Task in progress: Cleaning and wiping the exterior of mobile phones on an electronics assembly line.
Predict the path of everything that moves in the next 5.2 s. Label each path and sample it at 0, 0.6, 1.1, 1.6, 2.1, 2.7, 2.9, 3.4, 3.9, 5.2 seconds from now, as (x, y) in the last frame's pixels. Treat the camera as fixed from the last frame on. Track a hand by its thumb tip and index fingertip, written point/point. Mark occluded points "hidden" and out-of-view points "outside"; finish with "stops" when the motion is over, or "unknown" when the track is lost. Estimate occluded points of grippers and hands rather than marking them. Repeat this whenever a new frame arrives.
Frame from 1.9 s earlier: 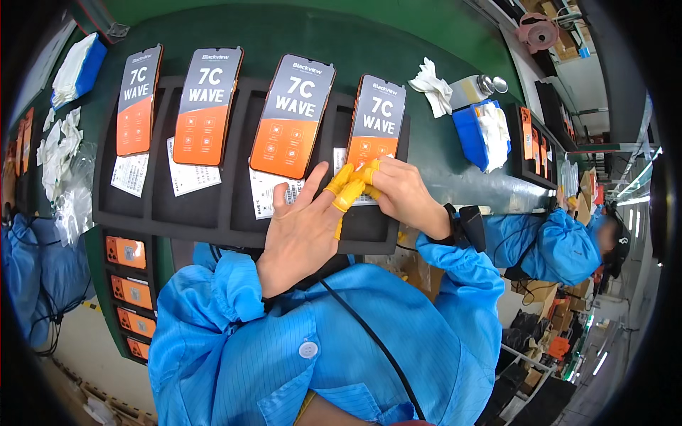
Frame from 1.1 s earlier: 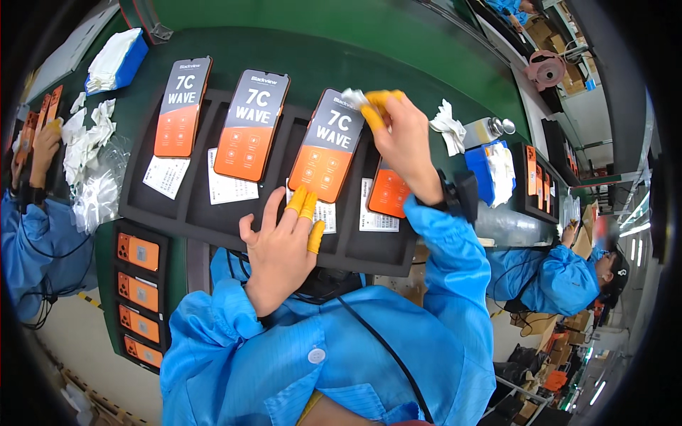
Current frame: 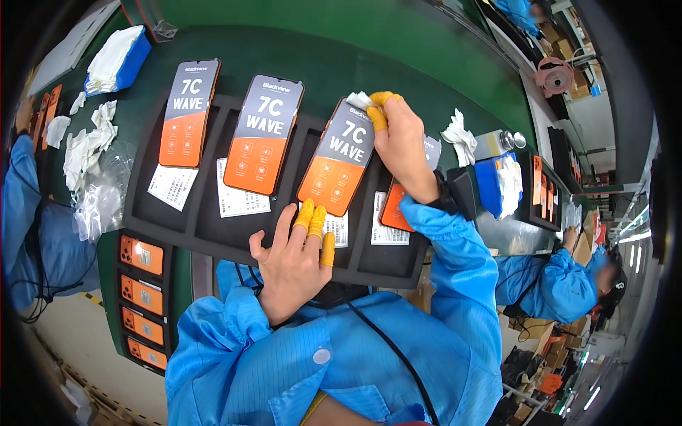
orange smartphone: (262, 134) (262, 134) (262, 134) (262, 134) (262, 134) (262, 134) (262, 134) (262, 134) (277, 148) (278, 151)
orange smartphone: (338, 157) (336, 167) (340, 158) (337, 165) (340, 155) (341, 156) (361, 160) stops
small white wiping cloth: (359, 101) (321, 104) (346, 127) (338, 100) (302, 208) (324, 226) (331, 232) (319, 99) (253, 203) (279, 116)
left hand: (320, 243)/(311, 239) (322, 248)/(313, 242) (323, 246)/(313, 243) (323, 249)/(315, 245) (318, 244)/(314, 234) (310, 241)/(314, 213) (287, 237)/(279, 211) (320, 266)/(319, 240) (284, 249)/(277, 246) (281, 249)/(276, 237)
right hand: (375, 125)/(373, 109) (344, 120)/(341, 108) (366, 153)/(362, 141) (359, 116)/(356, 101) (335, 212)/(324, 205) (344, 230)/(338, 226) (345, 234)/(340, 227) (329, 113)/(329, 102) (286, 213)/(274, 202) (306, 128)/(294, 113)

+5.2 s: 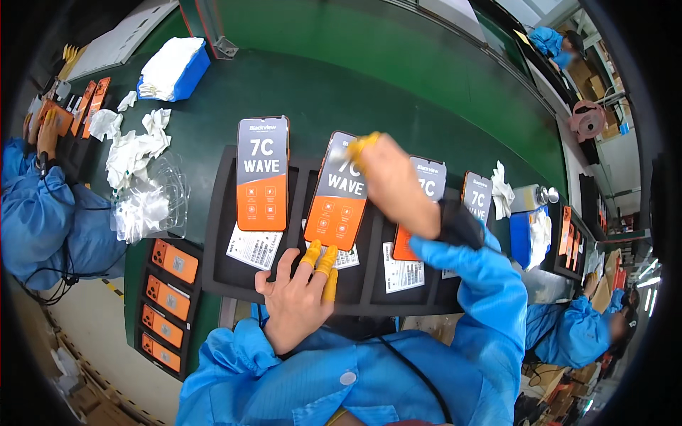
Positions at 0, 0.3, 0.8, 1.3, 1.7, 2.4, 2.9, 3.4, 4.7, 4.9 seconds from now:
small white wiping cloth: (340, 155) (317, 240) (309, 235) (324, 239) (334, 133) (332, 213) (331, 263) (265, 125) (260, 125) (260, 183)
left hand: (325, 281)/(322, 269) (328, 279)/(326, 266) (332, 278)/(328, 270) (332, 277)/(329, 270) (334, 279)/(329, 268) (317, 269)/(321, 243) (310, 260)/(312, 251) (276, 262)/(264, 247) (280, 261)/(270, 250) (282, 260)/(270, 248)
right hand: (364, 171)/(355, 155) (345, 244)/(336, 231) (332, 239)/(325, 233) (350, 252)/(341, 244) (358, 147)/(350, 130) (353, 257)/(343, 252) (352, 270)/(340, 261) (287, 142)/(281, 133) (284, 149)/(272, 140) (291, 195)/(278, 185)

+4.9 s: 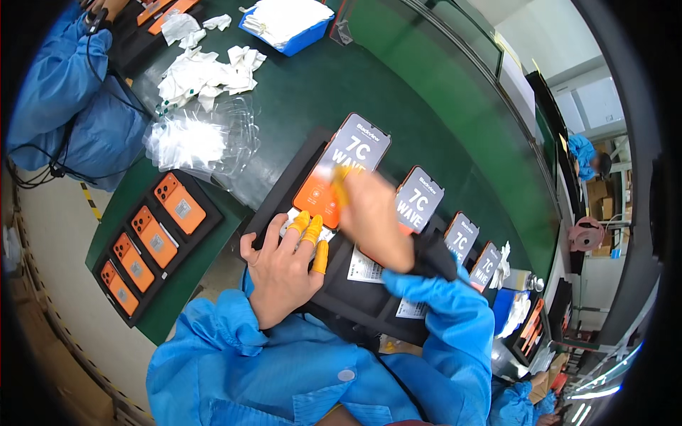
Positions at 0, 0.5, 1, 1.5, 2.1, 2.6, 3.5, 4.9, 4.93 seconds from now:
orange smartphone: (341, 170) (343, 171) (336, 177) (343, 165) (343, 161) (343, 155) stops
orange smartphone: (456, 243) (456, 243) (456, 243) (456, 243) (456, 243) (456, 243) (456, 243) (445, 234) (448, 234)
small white wiping cloth: (324, 173) (329, 148) (333, 124) (292, 207) (291, 224) (290, 240) (481, 294) (485, 311) (485, 311)
left hand: (313, 252)/(308, 237) (315, 251)/(311, 236) (315, 248)/(310, 233) (310, 249)/(306, 240) (277, 185)/(290, 157) (263, 184)/(278, 158) (310, 295)/(323, 279) (400, 236)/(407, 218) (402, 237)/(409, 221)
right hand: (347, 197)/(343, 183) (350, 197)/(344, 184) (353, 137)/(352, 125) (319, 211)/(312, 203) (302, 205)/(302, 198) (309, 245)/(303, 238) (482, 305)/(491, 301) (473, 290)/(487, 277) (471, 289)/(487, 275)

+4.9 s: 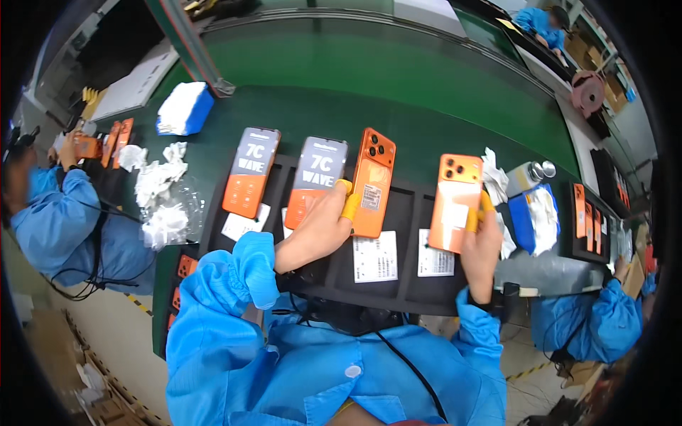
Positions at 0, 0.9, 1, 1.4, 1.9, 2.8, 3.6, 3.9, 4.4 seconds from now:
orange smartphone: (250, 173) (260, 167) (260, 170) (251, 162) (262, 165) (276, 199) (277, 199) (272, 198) (272, 198)
orange smartphone: (315, 181) (321, 184) (321, 186) (326, 182) (326, 180) (339, 189) stops
orange smartphone: (372, 183) (390, 191) stops
orange smartphone: (455, 203) (431, 196) stops
left hand: (346, 211)/(348, 193) (267, 201)/(253, 176) (269, 203)/(254, 176) (254, 199)/(245, 183) (238, 194)/(238, 172) (241, 274)/(234, 249) (289, 278)/(287, 270) (290, 283)/(283, 268) (288, 279)/(280, 256)
right hand: (472, 223)/(481, 199) (305, 208)/(304, 192) (301, 204)/(304, 189) (310, 197)/(318, 184) (338, 199)/(345, 186) (312, 256)/(308, 244) (342, 159)/(349, 151) (377, 197)/(373, 183) (335, 253)/(333, 231)

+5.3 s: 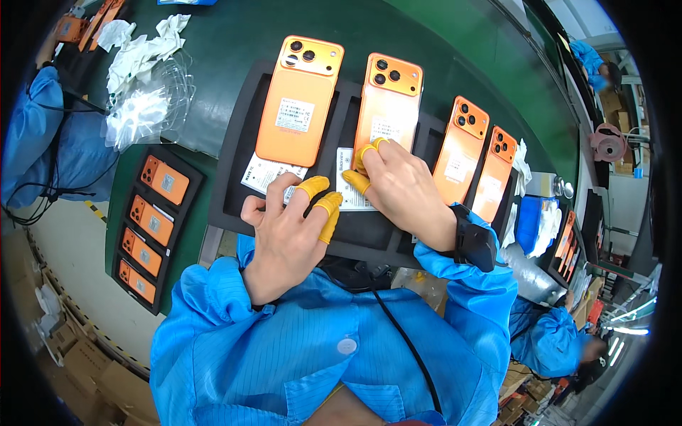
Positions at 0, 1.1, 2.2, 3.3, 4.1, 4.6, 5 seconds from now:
orange smartphone: (388, 112) (385, 112) (366, 88) stops
clear plastic protective films: hidden hidden (440, 119) (540, 221) (469, 165) (470, 169) (459, 172)
left hand: (321, 221)/(324, 209) (334, 216)/(341, 202) (359, 227)/(371, 215) (395, 247)/(402, 229) (341, 253)/(348, 232) (391, 259)/(405, 243) (406, 250)/(416, 235)
right hand: (353, 180)/(371, 165) (370, 164)/(373, 155) (431, 201)/(436, 191) (508, 215)/(516, 208) (444, 231)/(450, 219) (447, 227)/(454, 220) (441, 236)/(452, 223)

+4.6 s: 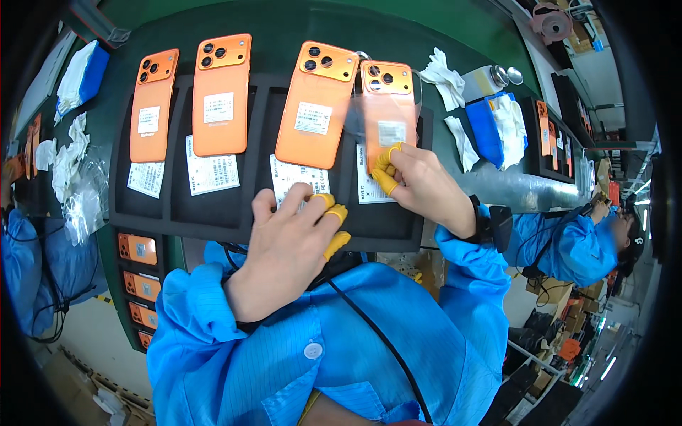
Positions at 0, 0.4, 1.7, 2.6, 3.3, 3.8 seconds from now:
clear plastic protective films: (382, 106) (370, 116) (378, 119) (402, 243) hidden hidden
left hand: (328, 239)/(332, 218) (348, 222)/(349, 203) (371, 218)/(364, 195) (283, 178)/(286, 156) (316, 216)/(316, 198) (328, 250)/(336, 227)
right hand: (386, 179)/(390, 168) (382, 191)/(388, 173) (422, 117)/(415, 117) (408, 259)/(416, 253) (356, 231)/(359, 220) (373, 227)/(368, 218)

